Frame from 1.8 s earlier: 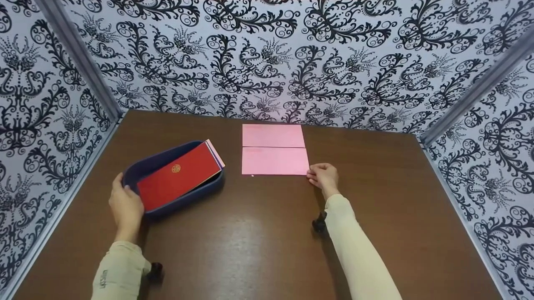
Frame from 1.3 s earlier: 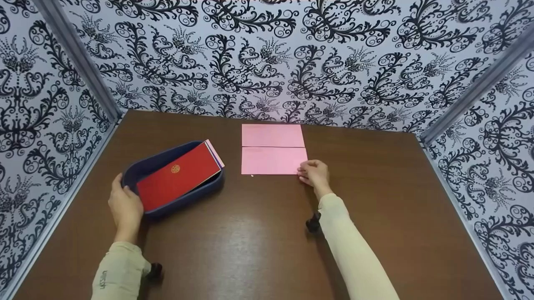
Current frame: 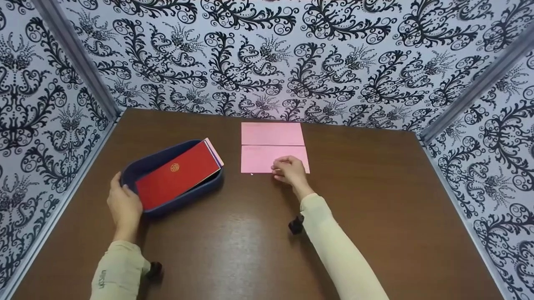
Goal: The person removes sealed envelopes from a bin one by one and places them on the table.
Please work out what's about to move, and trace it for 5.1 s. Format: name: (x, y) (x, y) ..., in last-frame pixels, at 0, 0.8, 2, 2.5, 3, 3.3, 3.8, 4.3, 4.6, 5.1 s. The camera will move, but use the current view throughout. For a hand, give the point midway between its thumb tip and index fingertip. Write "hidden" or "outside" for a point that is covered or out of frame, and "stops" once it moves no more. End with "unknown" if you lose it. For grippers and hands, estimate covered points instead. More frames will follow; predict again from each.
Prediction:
right hand: (276, 165) (263, 163) (247, 161) (238, 162) (229, 164) (226, 165) (222, 162) stops

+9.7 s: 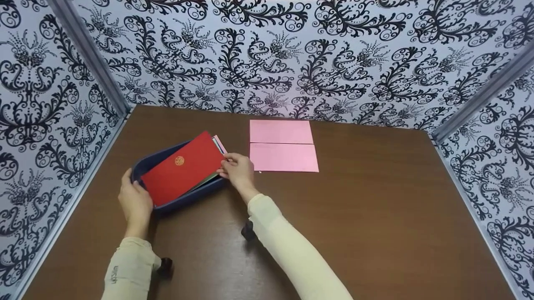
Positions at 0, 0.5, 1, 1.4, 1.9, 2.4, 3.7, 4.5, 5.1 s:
red envelope with gold seal: (182, 168) (186, 166) (192, 163) (198, 161) (204, 158) (207, 158) (218, 157) (226, 156) (237, 153)
right hand: (222, 162) (226, 159) (231, 158) (237, 157) (244, 156) (247, 156) (256, 158) (264, 158) (276, 159)

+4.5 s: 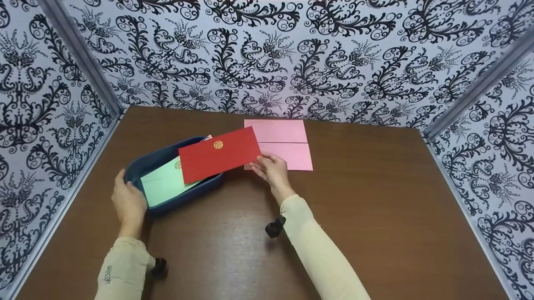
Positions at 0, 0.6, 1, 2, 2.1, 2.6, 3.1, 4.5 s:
red envelope with gold seal: (220, 155) (232, 152) (240, 152) (265, 164) (268, 166) (273, 175) (277, 182) (279, 186)
right hand: (259, 157) (270, 158) (279, 160) (306, 177) (308, 178) (313, 187) (318, 193) (317, 200)

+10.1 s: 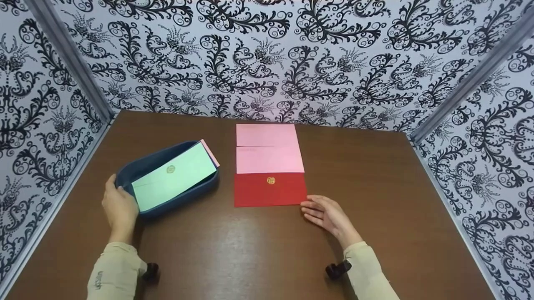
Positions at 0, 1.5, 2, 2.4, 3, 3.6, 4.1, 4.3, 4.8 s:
right hand: (310, 199) (302, 198) (298, 197) (295, 197) (290, 197) (286, 198) (285, 198) (284, 198) (281, 196)

